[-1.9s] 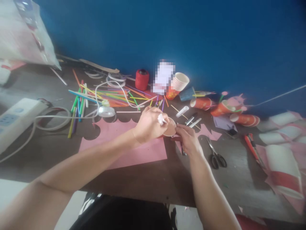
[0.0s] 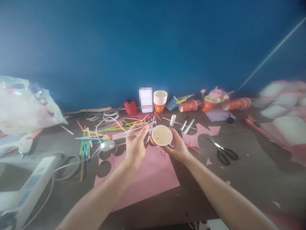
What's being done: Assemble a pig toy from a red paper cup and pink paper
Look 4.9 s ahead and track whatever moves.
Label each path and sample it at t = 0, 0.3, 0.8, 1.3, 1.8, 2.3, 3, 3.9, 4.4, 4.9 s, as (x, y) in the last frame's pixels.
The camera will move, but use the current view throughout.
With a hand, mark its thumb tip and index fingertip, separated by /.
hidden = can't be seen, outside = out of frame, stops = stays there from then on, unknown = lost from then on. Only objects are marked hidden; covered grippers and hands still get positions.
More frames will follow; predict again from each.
red paper cup: (162, 137) (159, 139) (160, 142) (161, 139) (162, 139) (161, 139) (161, 138) (163, 149) (159, 145) (158, 142)
bunch of white straws: (130, 132) (128, 130) (130, 130) (137, 134) (144, 138) (143, 136) (143, 139) (173, 144) (185, 136) (188, 131)
left hand: (149, 126)/(146, 125) (145, 123)/(142, 123) (145, 124)/(142, 123) (156, 131)/(155, 131) (157, 135)/(158, 135) (156, 134)/(156, 134) (157, 136)/(157, 137) (169, 152)/(166, 137) (162, 148)/(163, 135) (156, 146)/(161, 133)
right hand: (161, 145)/(164, 129) (161, 146)/(164, 131) (165, 146)/(160, 133) (160, 149)/(162, 132) (159, 147)/(162, 133) (157, 147)/(161, 133) (156, 147)/(162, 132) (165, 142)/(161, 138) (166, 138)/(165, 137) (173, 132)/(173, 131)

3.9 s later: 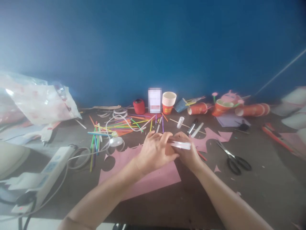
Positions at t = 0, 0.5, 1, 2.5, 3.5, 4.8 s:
red paper cup: (169, 149) (165, 145) (164, 142) (162, 139) (166, 141) (167, 143)
bunch of white straws: (180, 145) (192, 138) (196, 134) (177, 162) (174, 155) (179, 153)
left hand: (175, 153)/(173, 137) (168, 148)/(169, 135) (162, 146)/(167, 134) (170, 150)/(161, 135) (173, 152)/(167, 136) (172, 151)/(169, 137)
right hand: (171, 143)/(167, 139) (172, 139)/(171, 138) (180, 133)/(180, 132) (173, 149)/(164, 142) (170, 140)/(167, 137) (174, 141)/(170, 138)

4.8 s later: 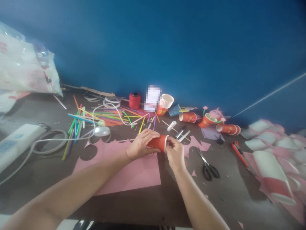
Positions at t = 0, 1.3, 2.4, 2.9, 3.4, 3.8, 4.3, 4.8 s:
left hand: (161, 152)/(161, 138) (160, 150)/(159, 139) (159, 151)/(162, 137) (159, 145)/(161, 137) (158, 144)/(160, 139) (154, 144)/(159, 136) (156, 142)/(159, 135) (157, 144)/(162, 138)
right hand: (165, 143)/(161, 139) (162, 142)/(158, 141) (162, 144)/(160, 149) (161, 145)/(159, 144) (160, 146)/(158, 146) (159, 145)/(159, 148) (161, 148)/(155, 142) (162, 149)/(157, 147)

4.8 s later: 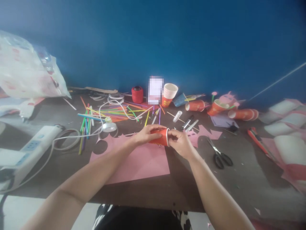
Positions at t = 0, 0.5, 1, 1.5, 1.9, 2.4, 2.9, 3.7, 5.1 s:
red paper cup: (160, 137) (159, 137) (160, 138) (161, 138) (162, 138) (162, 139) (163, 139) (163, 138) (156, 121)
bunch of white straws: hidden hidden hidden hidden hidden (177, 159) (177, 159) (179, 152) (170, 127)
left hand: (162, 135)/(167, 129) (161, 135)/(166, 129) (162, 133)/(163, 130) (163, 133)/(166, 131) (164, 142)/(167, 129) (164, 142)/(167, 130) (165, 144)/(168, 131) (166, 143)/(167, 128) (153, 123)/(153, 114)
right hand: (168, 140)/(163, 138) (168, 139)/(164, 140) (169, 138)/(167, 139) (170, 136)/(165, 136) (168, 135)/(167, 134) (167, 134)/(170, 134) (167, 134)/(170, 135) (166, 137)/(166, 134) (169, 129)/(166, 127)

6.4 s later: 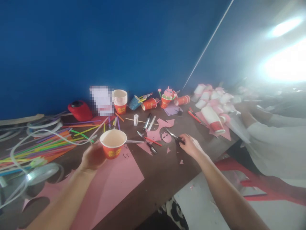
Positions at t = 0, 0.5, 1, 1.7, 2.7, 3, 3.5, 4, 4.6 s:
red paper cup: (113, 143) (101, 144) (109, 146) (110, 151) (115, 149) (115, 146) (115, 147) (112, 149) (113, 148)
bunch of white straws: (135, 142) (128, 144) (124, 128) (114, 147) hidden hidden hidden hidden hidden
black-handled scissors: (177, 139) (176, 142) (176, 146) stops
left hand: (101, 141)/(107, 133) (89, 143)/(104, 132) (97, 146)/(106, 140) (97, 151)/(110, 141) (109, 148)/(116, 138) (109, 143)/(116, 136) (113, 147)/(117, 136) (115, 150)/(118, 137) (122, 155)/(117, 136)
right hand: (182, 143)/(179, 138) (155, 140)/(153, 138) (130, 132)/(130, 131) (120, 145)/(122, 148) (124, 146)/(121, 150) (120, 141)/(121, 145) (117, 141)/(115, 143) (116, 142)/(114, 144) (116, 141)/(113, 142)

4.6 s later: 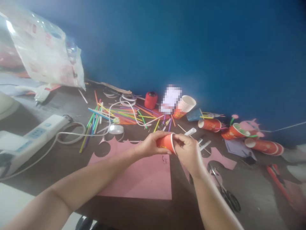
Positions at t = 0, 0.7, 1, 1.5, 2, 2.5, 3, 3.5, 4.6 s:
red paper cup: (166, 143) (166, 143) (166, 142) (167, 142) (167, 141) (166, 134) (161, 131) hidden (167, 137)
bunch of white straws: hidden hidden hidden hidden hidden hidden (171, 141) (174, 136) (187, 150)
black-handled scissors: (226, 194) (226, 194) (226, 194) (226, 194) (226, 194) (226, 194) (226, 194) (226, 194) (223, 177)
left hand: (172, 156)/(174, 135) (173, 154)/(173, 134) (174, 153)/(173, 134) (174, 153)/(172, 133) (171, 154)/(170, 131) (169, 139)/(167, 129) (159, 129)/(162, 126) unknown
right hand: (173, 139)/(169, 138) (172, 138)/(167, 136) (171, 139)/(167, 136) (170, 137)/(167, 136) (172, 139)/(167, 138) (185, 137)/(180, 132) (172, 138)/(170, 136) (171, 137)/(169, 138) (215, 176)/(221, 169)

